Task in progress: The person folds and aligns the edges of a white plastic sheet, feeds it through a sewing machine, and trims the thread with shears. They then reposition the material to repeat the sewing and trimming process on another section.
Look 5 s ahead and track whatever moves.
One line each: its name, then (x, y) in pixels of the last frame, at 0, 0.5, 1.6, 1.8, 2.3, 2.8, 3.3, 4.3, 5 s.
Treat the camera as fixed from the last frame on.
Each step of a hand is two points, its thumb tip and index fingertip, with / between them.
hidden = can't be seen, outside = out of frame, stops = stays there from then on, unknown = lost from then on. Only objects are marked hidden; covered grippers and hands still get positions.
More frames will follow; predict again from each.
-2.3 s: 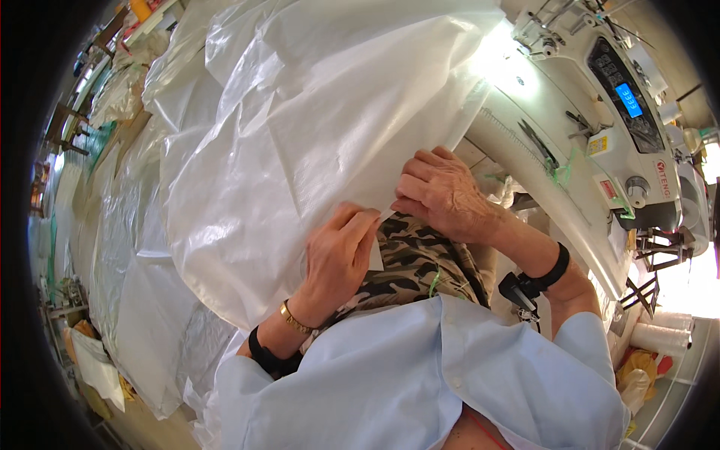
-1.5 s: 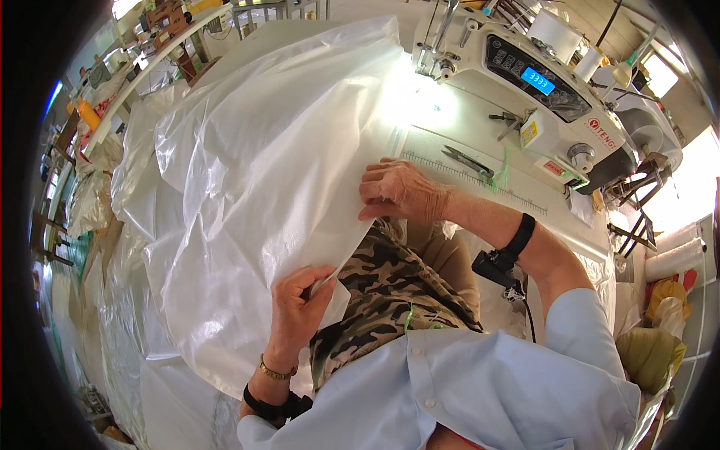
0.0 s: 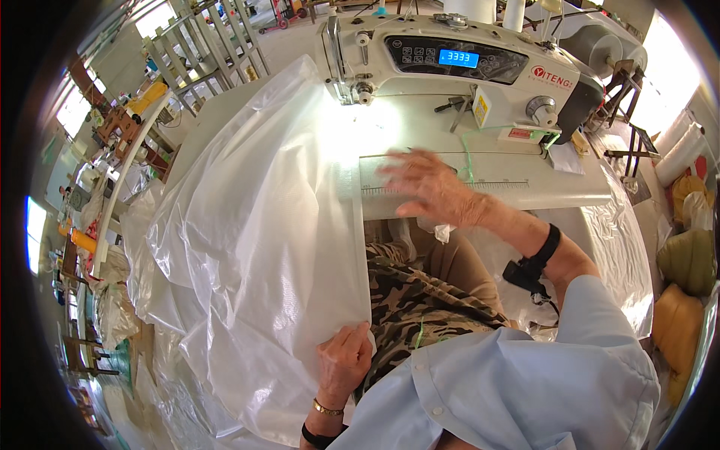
white plastic sheet: (270, 247) (270, 230) (254, 233) (260, 245) (201, 220) (237, 217) (258, 213) (249, 189) (257, 221)
left hand: (363, 338)/(367, 325) (364, 335)/(370, 325) (358, 298)/(355, 299) (367, 299)/(367, 288) (308, 260)/(303, 256) (318, 297)/(322, 284) (366, 296)/(368, 291) (356, 165)/(354, 170) (353, 330)/(334, 312)
right hand: (399, 222)/(385, 174) (368, 194)/(362, 157) (390, 279)/(387, 266) (345, 280)/(332, 264) (278, 254)/(272, 239) (360, 297)/(361, 287) (360, 170)/(358, 151) (364, 165)/(356, 150) (361, 151)/(371, 146)

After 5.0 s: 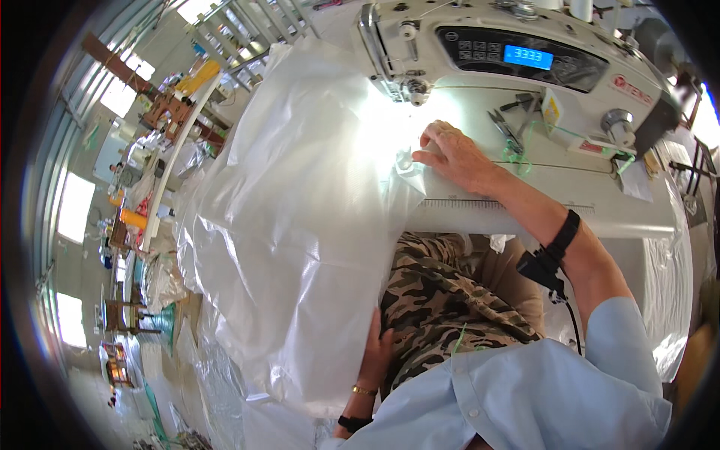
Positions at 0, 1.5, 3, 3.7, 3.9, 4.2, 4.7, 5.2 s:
white plastic sheet: (304, 219) (279, 239) (275, 212) (285, 211) (283, 227) (297, 235) (308, 248) (308, 256)
left hand: (392, 329)/(376, 310) (385, 260)/(378, 254) (361, 182)/(348, 202) (383, 243)/(386, 234) (385, 246)/(385, 231) (436, 275)/(430, 256) (380, 238)/(403, 230) (391, 232)/(402, 228)
right hand: (415, 153)/(428, 146) (426, 208)/(440, 207) (396, 206)/(403, 183) (403, 235)/(405, 218) (404, 226)/(396, 217) (411, 227)/(409, 222) stops

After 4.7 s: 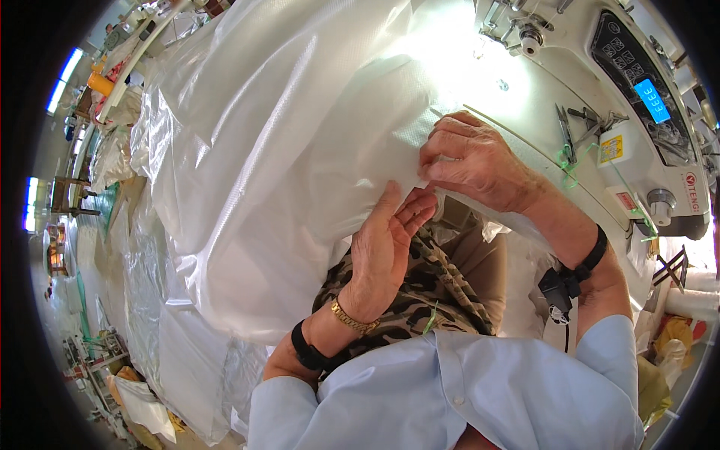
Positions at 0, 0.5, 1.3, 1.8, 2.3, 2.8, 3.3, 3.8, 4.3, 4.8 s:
white plastic sheet: (287, 157) (282, 168) (283, 170) (282, 171) (282, 169) (284, 168) (278, 165) (277, 153) (279, 150) (275, 141)
left hand: (385, 178)/(413, 179) (403, 176)/(415, 176) (406, 178)/(418, 185) (403, 174)/(403, 203) (397, 172)/(400, 202) (407, 177)/(414, 214) (415, 183)/(424, 220) (413, 188)/(422, 221) (416, 189)/(424, 216) (443, 231)/(444, 183)
right hand: (435, 187)/(439, 179) (433, 185)/(435, 178) (431, 173)/(424, 165) (438, 175)/(434, 170) (444, 186)/(434, 175) (440, 187)/(434, 175) (444, 188)/(437, 177) (439, 191)/(434, 179) (438, 195)/(435, 183) (430, 188)/(430, 178)

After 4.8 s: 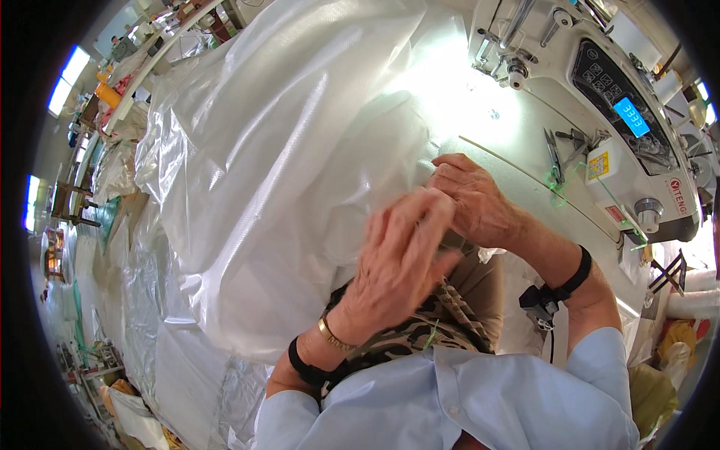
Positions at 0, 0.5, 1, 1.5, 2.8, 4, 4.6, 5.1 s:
white plastic sheet: (287, 169) (288, 165) (290, 142) (302, 117) (324, 103) (325, 100) (309, 105) (296, 113)
left hand: (440, 252)/(441, 208) (410, 221)/(413, 211) (415, 212)/(417, 208) (420, 199)/(421, 206) (450, 134)/(448, 131) (435, 153)/(441, 151) (446, 124)/(443, 123) (447, 124)/(444, 123)
right hand: (428, 213)/(429, 204) (458, 140)/(453, 135) (438, 159)/(445, 156) (441, 144)/(457, 130) (463, 136)/(457, 124) (472, 149)/(470, 149) (464, 136)/(469, 139) (471, 123)/(476, 126)

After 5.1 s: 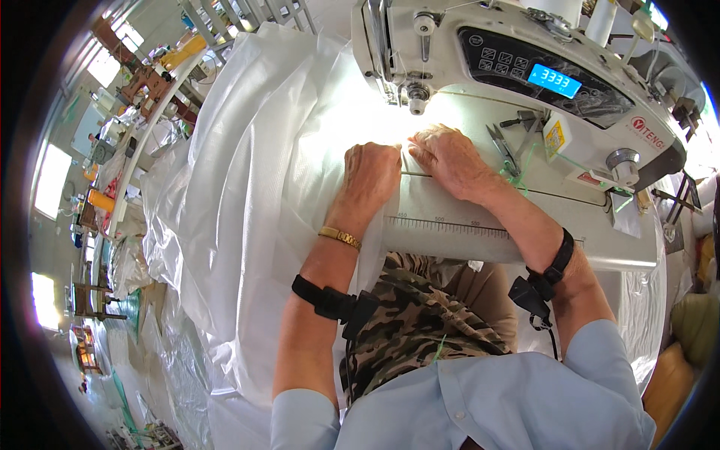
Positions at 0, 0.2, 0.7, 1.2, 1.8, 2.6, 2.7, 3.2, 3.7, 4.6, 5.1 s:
white plastic sheet: (259, 197) (257, 195) (259, 188) (259, 197) (258, 201) (245, 199) (244, 192) (243, 194) (245, 194) (238, 287) (267, 272)
black thread shears: (502, 148) (502, 148) (502, 148) (502, 148) (502, 148) (482, 147) (473, 145) (412, 140) (399, 136) (490, 150) (490, 150)
left hand: (393, 158)/(391, 157) (392, 155)/(390, 149) (389, 157)/(383, 161) (389, 177)/(386, 178) (382, 145)/(377, 152) (355, 137)/(351, 131) (355, 138)/(351, 127) (353, 138)/(352, 132) (356, 139)/(355, 129) (245, 356)/(226, 344) (263, 379)/(275, 366)
right hand: (411, 151)/(420, 150) (413, 114)/(421, 116) (416, 112)/(423, 119) (419, 111)/(425, 114) (419, 130)/(432, 128) (497, 162)/(495, 155) (487, 158)/(485, 151) (411, 158)/(419, 139) (412, 150)/(411, 148) (320, 155)/(310, 118) (300, 60)/(308, 45)

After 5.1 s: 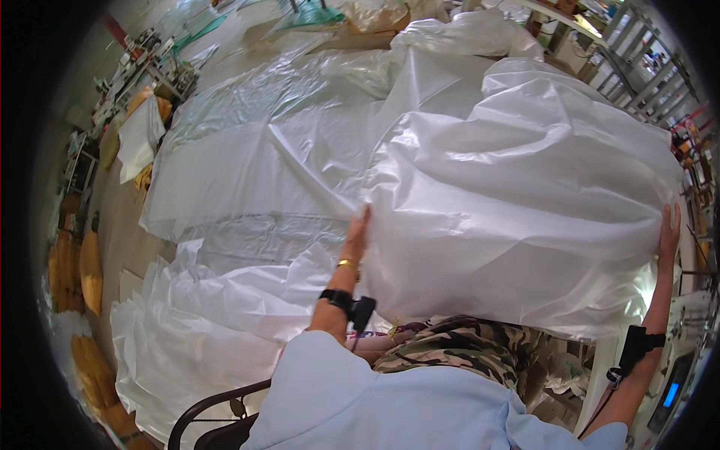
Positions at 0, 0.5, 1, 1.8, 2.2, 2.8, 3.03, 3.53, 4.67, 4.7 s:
white plastic sheet: (518, 208) (551, 228) (577, 368) outside hidden hidden hidden hidden hidden hidden
white plastic sheet: (433, 84) (433, 84) (433, 84) (433, 84) (433, 84) (433, 84) (485, 127) (485, 130) (508, 233) (509, 235)
left hand: (364, 207)/(370, 210) (465, 247)/(461, 243) (549, 366)/(568, 345) (558, 434)/(569, 437) (505, 355)/(518, 351) (468, 165)/(468, 159) (469, 168)/(471, 159) (471, 167)/(471, 164) (498, 338)/(503, 338) (495, 345)/(500, 345)
right hand: (668, 210)/(671, 207) (557, 314)/(608, 272) (537, 404)/(572, 386) unknown

